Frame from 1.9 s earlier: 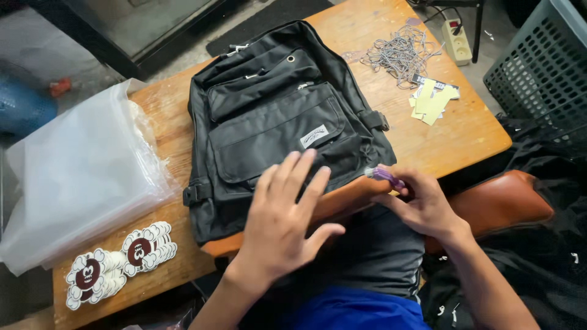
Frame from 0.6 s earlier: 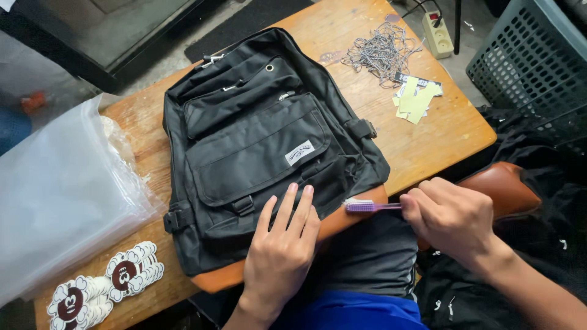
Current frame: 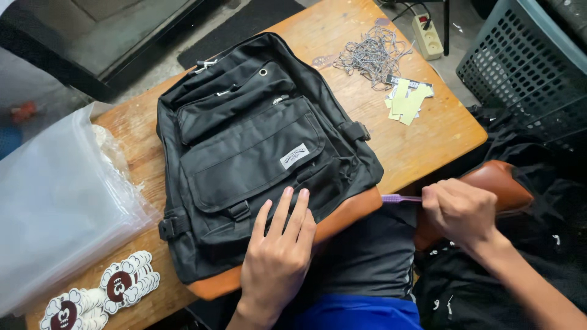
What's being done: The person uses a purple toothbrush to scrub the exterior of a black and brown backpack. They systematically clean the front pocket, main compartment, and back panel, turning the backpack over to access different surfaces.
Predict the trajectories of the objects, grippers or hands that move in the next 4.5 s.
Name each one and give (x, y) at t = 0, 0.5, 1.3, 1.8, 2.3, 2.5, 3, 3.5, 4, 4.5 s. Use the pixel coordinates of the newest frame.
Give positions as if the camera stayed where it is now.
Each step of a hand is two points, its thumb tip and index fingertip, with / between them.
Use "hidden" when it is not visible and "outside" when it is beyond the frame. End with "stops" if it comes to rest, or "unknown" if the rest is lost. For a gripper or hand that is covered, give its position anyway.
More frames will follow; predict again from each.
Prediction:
black and brown backpack: (263, 159) (263, 159) (231, 171) (221, 174) (199, 181) (197, 178) (198, 178) (221, 165) (209, 175) (175, 183)
purple toothbrush: (413, 199) (402, 193) (367, 194) (295, 155) (190, 236) (209, 232) (235, 195) (268, 169) (200, 207) (201, 262)
left hand: (309, 224)/(310, 214) (308, 224)/(310, 211) (306, 242)/(290, 215) (200, 265)/(141, 258) (208, 261)/(168, 264) (215, 260)/(175, 266) (212, 262)/(174, 267) (228, 247)/(173, 223) (202, 275)/(204, 273) (192, 280)/(203, 277)
right hand: (429, 187)/(436, 206) (418, 186)/(422, 208) (365, 221)/(372, 194) (295, 185)/(306, 159) (195, 221)/(205, 216) (213, 214)/(224, 208) (236, 179)/(250, 176) (281, 180)/(292, 168) (226, 243)/(218, 200) (207, 260)/(212, 254)

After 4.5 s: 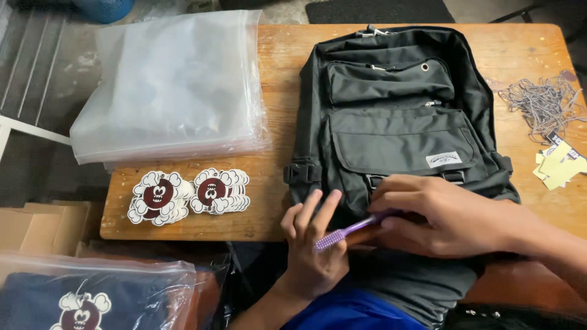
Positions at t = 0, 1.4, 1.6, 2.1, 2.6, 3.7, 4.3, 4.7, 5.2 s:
black and brown backpack: (399, 142) (408, 145) (407, 145) (414, 146) (412, 139) (401, 147) (399, 151) stops
purple toothbrush: (362, 225) (455, 167) (456, 163) (420, 145) (385, 151) (329, 152) (347, 157) (355, 170) (360, 121)
left hand: (334, 234)/(345, 238) (385, 210)/(397, 169) (382, 208)/(379, 175) (389, 212)/(387, 163) (388, 201)/(388, 167) (341, 195)/(324, 174) (341, 196)/(325, 177) (342, 199)/(325, 188) (344, 200)/(324, 189)
right hand: (379, 228)/(371, 222) (449, 205)/(463, 174) (451, 205)/(463, 168) (438, 146)/(441, 140) (400, 148)/(408, 144) (356, 162)/(330, 149) (358, 158)/(358, 157) (358, 155)/(378, 156) (374, 117)/(383, 127)

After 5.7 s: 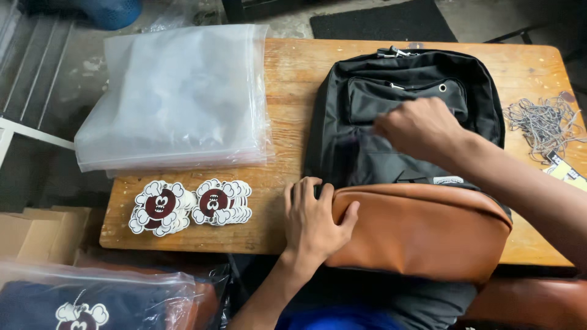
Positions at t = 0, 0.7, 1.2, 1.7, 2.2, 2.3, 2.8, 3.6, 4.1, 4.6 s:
black and brown backpack: (409, 169) (413, 164) (412, 164) (414, 167) (416, 168) (417, 168) (418, 172) stops
purple toothbrush: (369, 135) (454, 119) (468, 125) (452, 173) (408, 138) (385, 145) (520, 145) (463, 134) (470, 143) (501, 158)
left hand: (356, 205)/(331, 196) (393, 186)/(369, 124) (403, 188)/(379, 153) (396, 190)/(375, 152) (400, 214)/(372, 158) (399, 215)/(374, 161) (400, 215)/(376, 163) stops
right hand: (381, 130)/(391, 132) (443, 150)/(458, 114) (449, 158)/(466, 129) (468, 168)/(468, 161) (421, 135)/(429, 129) (397, 140)/(402, 135) (551, 145)/(539, 142) (484, 146)/(479, 141) (504, 145)/(494, 147) (521, 166)/(519, 169)

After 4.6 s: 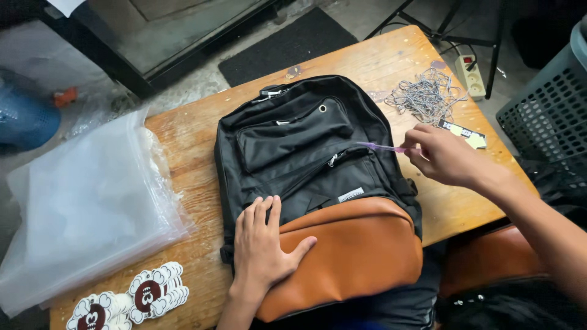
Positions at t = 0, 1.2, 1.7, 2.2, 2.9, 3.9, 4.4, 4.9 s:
black and brown backpack: (317, 195) (319, 198) (317, 196) (322, 190) (319, 194) (318, 200) (315, 201) (313, 208)
purple toothbrush: (390, 148) (395, 130) (415, 211) (411, 196) (391, 196) (391, 132) (372, 150) (384, 128)
left hand: (314, 239)/(277, 198) (316, 239)/(278, 197) (353, 240)/(390, 174) (347, 236)/(373, 187) (346, 235)/(367, 193) (349, 239)/(368, 194) (346, 249)/(368, 202) (349, 251)/(365, 202)
right hand: (407, 151)/(408, 153) (409, 138)/(409, 134) (401, 240)/(419, 217) (432, 216)/(427, 207) (410, 207)/(410, 208) (406, 139)/(405, 138) (394, 151)/(398, 156) (403, 131)/(400, 132)

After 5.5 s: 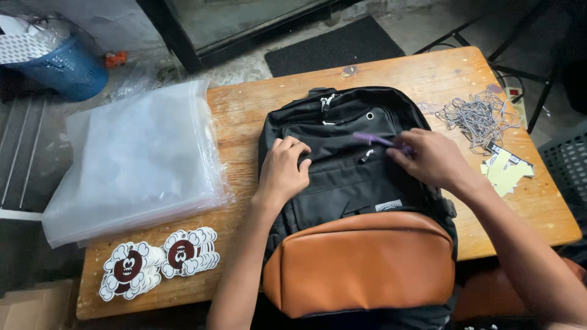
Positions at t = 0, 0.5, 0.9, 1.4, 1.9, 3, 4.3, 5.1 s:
purple toothbrush: (385, 143) (381, 127) (364, 117) (347, 154) (397, 141) (331, 152) (407, 113) (406, 139)
left hand: (309, 162)/(309, 153) (304, 148)/(300, 155) (296, 153)/(296, 156) (297, 149)/(294, 158) (316, 167)/(311, 156) (325, 195)/(308, 165) (326, 190)/(314, 163) (340, 181)/(318, 165)
right hand: (392, 154)/(394, 147) (393, 137)/(394, 134) (374, 140)/(378, 123) (366, 163)/(362, 156) (421, 146)/(417, 143) (346, 150)/(346, 148) (425, 126)/(423, 120) (426, 142)/(419, 138)

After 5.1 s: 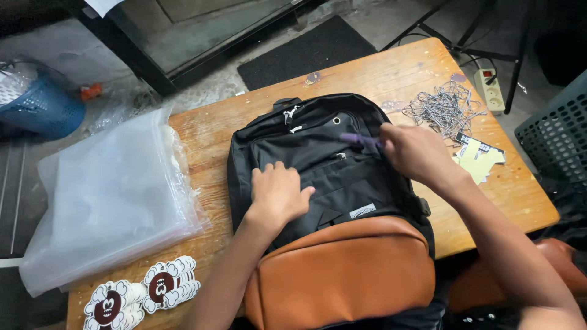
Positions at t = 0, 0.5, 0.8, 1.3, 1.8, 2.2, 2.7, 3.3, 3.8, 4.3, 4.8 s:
purple toothbrush: (371, 141) (388, 109) (387, 116) (377, 129) (365, 111) (410, 44) (361, 116) (389, 82) (362, 71) (338, 75) (293, 128)
left hand: (311, 192)/(288, 178) (372, 135)/(348, 134) (347, 141)/(341, 147) (341, 144)/(336, 153) (342, 145)/(335, 154) (342, 144)/(325, 152) (344, 143)/(337, 152) (347, 145)/(340, 151) (256, 128)/(249, 122) (240, 117)/(245, 138) (241, 118)/(243, 139)
right hand: (390, 143)/(385, 138) (402, 118)/(403, 113) (401, 126)/(400, 117) (399, 132)/(397, 130) (382, 118)/(380, 113) (427, 54)/(429, 63) (376, 121)/(373, 119) (409, 98)/(411, 95) (358, 95)/(360, 85) (344, 84)/(357, 79) (311, 125)/(308, 121)

